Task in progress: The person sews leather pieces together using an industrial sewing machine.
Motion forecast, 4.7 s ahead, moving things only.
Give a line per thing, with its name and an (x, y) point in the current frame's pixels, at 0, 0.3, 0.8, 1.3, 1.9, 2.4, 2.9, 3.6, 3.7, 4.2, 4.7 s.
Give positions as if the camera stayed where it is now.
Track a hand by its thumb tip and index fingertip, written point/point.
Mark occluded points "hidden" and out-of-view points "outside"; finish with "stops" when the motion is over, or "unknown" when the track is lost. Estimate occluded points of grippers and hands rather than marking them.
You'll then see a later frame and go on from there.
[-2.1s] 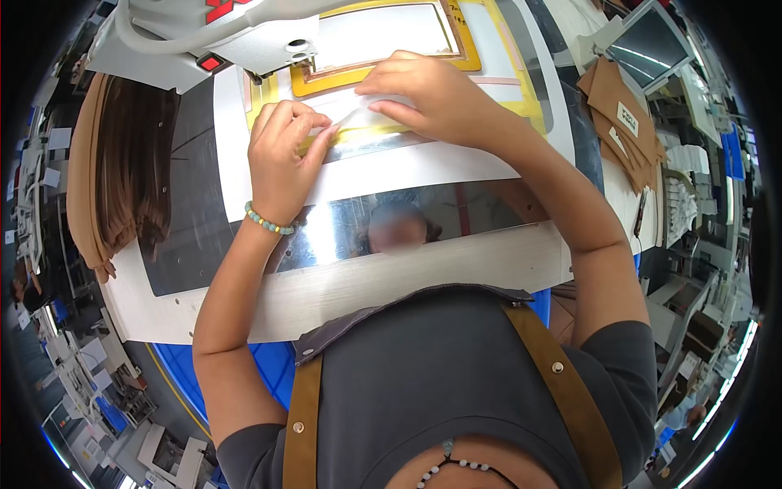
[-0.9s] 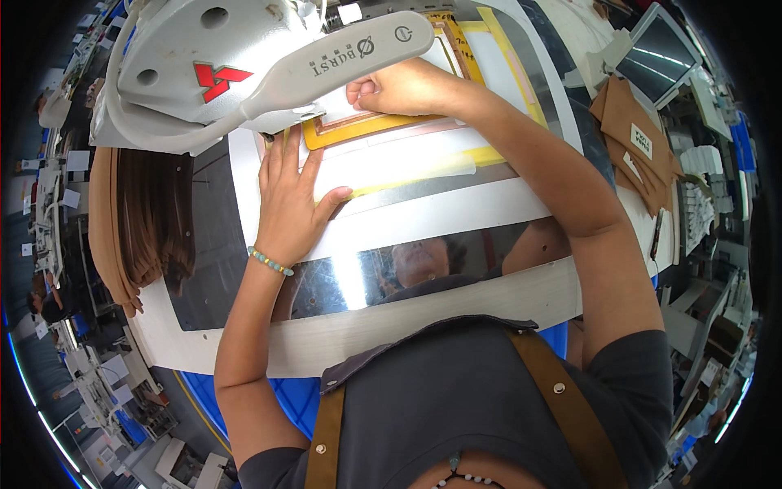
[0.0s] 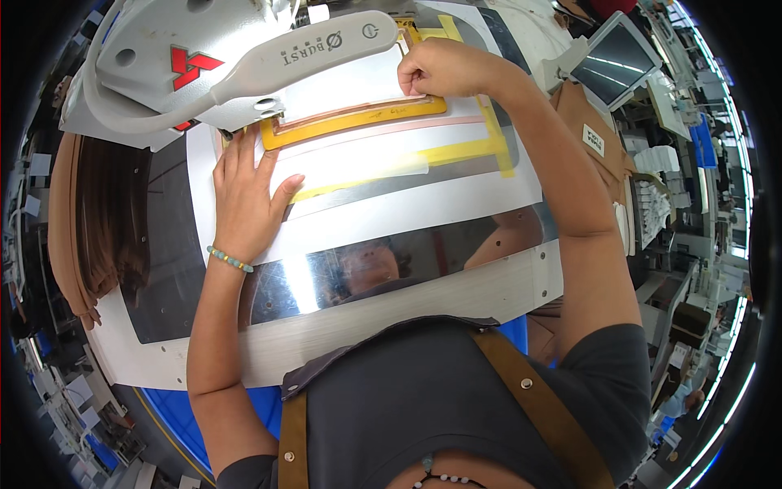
large brown leather panel: hidden hidden hidden hidden (219, 81) (227, 89) (305, 141) (271, 125) (269, 125) (293, 117) (341, 74)
white backing strip: (346, 98) (342, 98) (348, 82) (379, 92) (448, 100) (448, 100) (448, 100) (448, 100) (448, 100) (448, 100) hidden
left hand: (296, 175)/(272, 137) (297, 175)/(271, 138) (295, 154)/(270, 118) (344, 156)/(324, 112) (298, 59)/(291, 49) (224, 61)/(228, 62) (330, 190)/(334, 180) (201, 224)/(200, 214) (193, 225)/(192, 212) (192, 202)/(193, 186) (233, 166)/(243, 142)
right hand: (420, 90)/(418, 94) (417, 91)/(412, 93) (433, 69)/(424, 76) (409, 97)/(365, 102) (571, 210)/(561, 189) (561, 209)/(554, 197) (495, 210)/(480, 198) (383, 151)/(380, 147) (383, 149)/(380, 146) (414, 147)/(413, 141) (474, 107)/(468, 98)

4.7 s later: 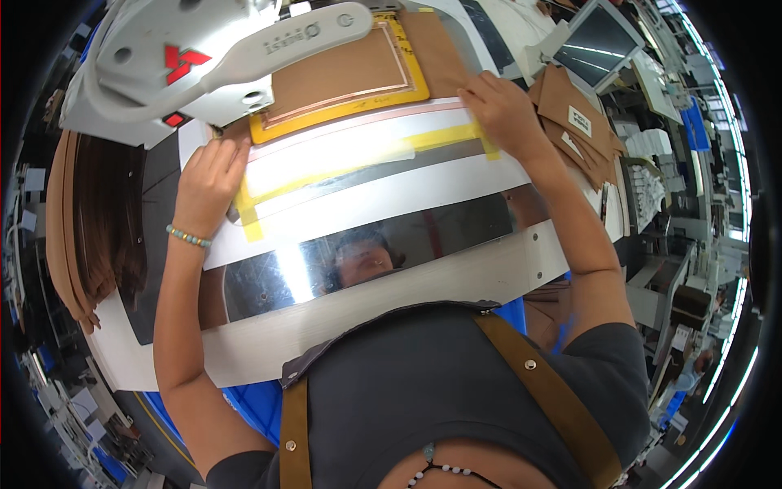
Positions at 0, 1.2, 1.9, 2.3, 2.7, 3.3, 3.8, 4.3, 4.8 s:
large brown leather panel: (342, 73) (429, 85) (476, 86) stops
brown leather pocket piece with white label: (577, 116) (577, 116) (577, 116) (618, 162) (586, 98) (393, 64) (395, 70) (389, 72) (404, 68)
left hand: (234, 165)/(244, 141) (338, 164)/(329, 118) (285, 159)/(284, 114) (467, 428)/(477, 373) unknown
right hand: (474, 107)/(469, 98) (541, 163)/(540, 132) (510, 153)/(514, 122) (621, 169)/(624, 168) (586, 92)/(584, 78) (402, 55)/(386, 52) (409, 60)/(388, 57) (397, 60)/(380, 59) (380, 92)/(346, 91)

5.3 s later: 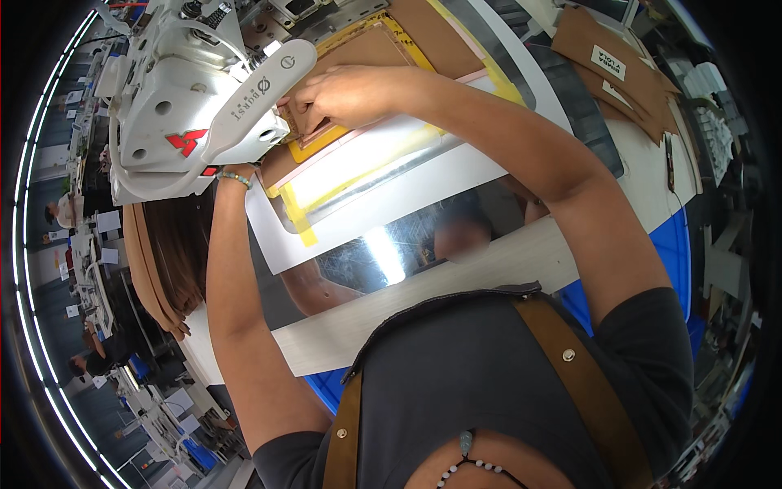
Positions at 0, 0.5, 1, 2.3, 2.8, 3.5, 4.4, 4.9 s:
large brown leather panel: (440, 43) (439, 43) (440, 50) (375, 134) (374, 131) (375, 132) (322, 160) (298, 178)
brown leather pocket piece with white label: (352, 76) (351, 77) (347, 98) (374, 140) (374, 139) (371, 142) (314, 168) (289, 187)
left hand: (269, 111)/(269, 83) (277, 112)/(278, 91) (255, 145)/(254, 134) (334, 177)/(333, 148) (336, 177)/(335, 144) (344, 172)/(333, 140) (344, 169)/(339, 139) (327, 173)/(322, 145)
right hand: (332, 122)/(309, 137) (325, 127)/(311, 140) (320, 110)/(302, 116) (449, 106)/(426, 94) (436, 104)/(412, 91) (435, 101)/(402, 90) (381, 129)/(354, 121) (367, 138)/(338, 135)

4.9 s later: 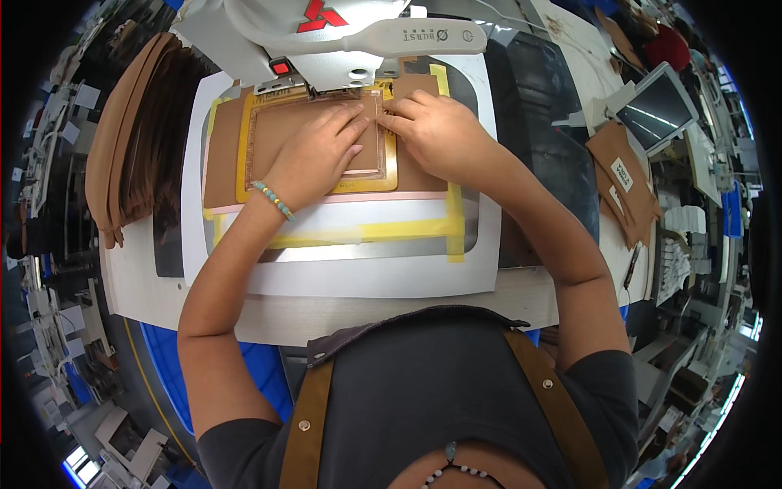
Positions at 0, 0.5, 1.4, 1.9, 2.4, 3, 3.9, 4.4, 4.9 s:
large brown leather panel: (318, 137) (309, 133) (309, 131) (306, 104) (311, 89) (314, 83) (360, 77) (412, 75) (233, 132)
brown leather pocket piece with white label: (315, 139) (301, 140) (300, 136) (296, 113) (298, 90) (302, 86) (357, 79) (419, 77) (219, 142)
white backing strip: (312, 233) (312, 233) (312, 233) (312, 233) (312, 233) (312, 233) (312, 233) (312, 233) (373, 157)
left hand: (354, 146)/(365, 119) (307, 154)/(319, 136) (327, 185)/(350, 163) (324, 147)/(345, 133) (325, 113)/(345, 97) (257, 101)/(264, 89) (250, 91)/(250, 83) (313, 81)/(308, 73) (142, 149)/(133, 138)
right hand: (409, 135)/(384, 119) (443, 172)/(424, 157) (385, 192)/(362, 180) (406, 166)/(380, 152) (428, 150)/(409, 129) outside (348, 168)/(328, 151) (410, 147)/(398, 139) (419, 142)/(408, 137)

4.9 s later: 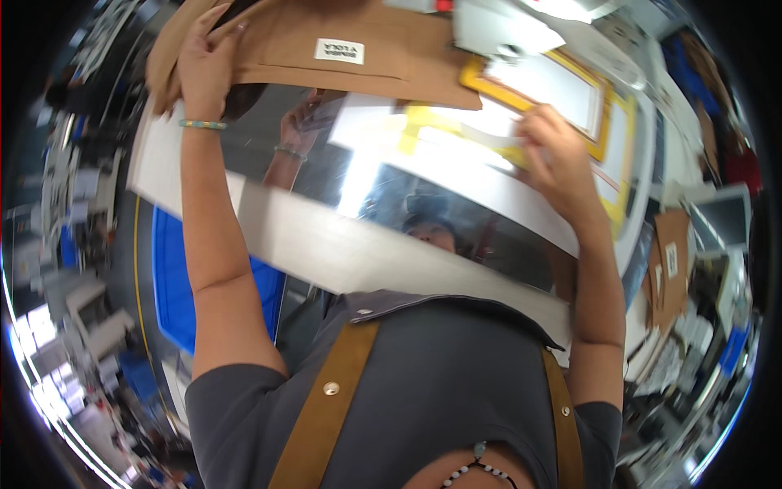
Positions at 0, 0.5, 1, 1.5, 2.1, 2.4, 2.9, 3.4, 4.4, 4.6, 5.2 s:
large brown leather panel: (342, 51) (187, 233) (225, 271) (218, 276) (223, 279) (225, 281) (227, 275) (217, 273) hidden hidden hidden
brown leather pocket piece with white label: (340, 49) (193, 252) (243, 278) (242, 282) (240, 288) (239, 291) (238, 282) hidden hidden hidden hidden
white backing strip: (489, 137) (488, 141) (511, 169) (566, 108) (547, 90) (541, 90) (551, 87) (545, 92) (502, 88) (501, 90) (525, 94)
left hand: (234, 30)/(227, 17) (171, 286)/(171, 276) (222, 320)/(225, 329) (162, 245)/(150, 247) (186, 145)/(182, 128) (193, 267)/(188, 265) (198, 257)/(195, 262) (239, 253)/(215, 258) (451, 124)/(454, 88) (463, 128)/(457, 85) (460, 121)/(458, 79)
right hand: (531, 144)/(523, 134) (530, 166)/(498, 143) (509, 170)/(495, 165) (586, 108)/(571, 100) (559, 106)/(550, 105) (562, 101)/(550, 98) (572, 106)/(560, 100) (564, 107)/(553, 104) (529, 90)/(514, 85) (527, 92)/(511, 87) (579, 125)/(575, 124)

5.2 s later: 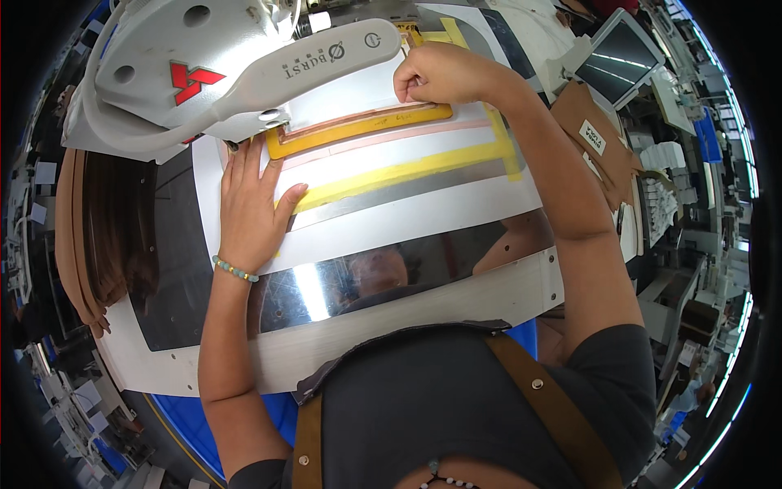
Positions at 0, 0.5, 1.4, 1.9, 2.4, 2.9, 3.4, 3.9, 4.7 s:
right hand: (411, 96)/(408, 98) (420, 94)/(411, 101) (352, 116)/(303, 128) (381, 78)/(368, 75) (375, 94)/(364, 91) (313, 117)/(305, 113) (389, 92)/(390, 91) (392, 83)/(392, 87) (422, 93)/(418, 96)

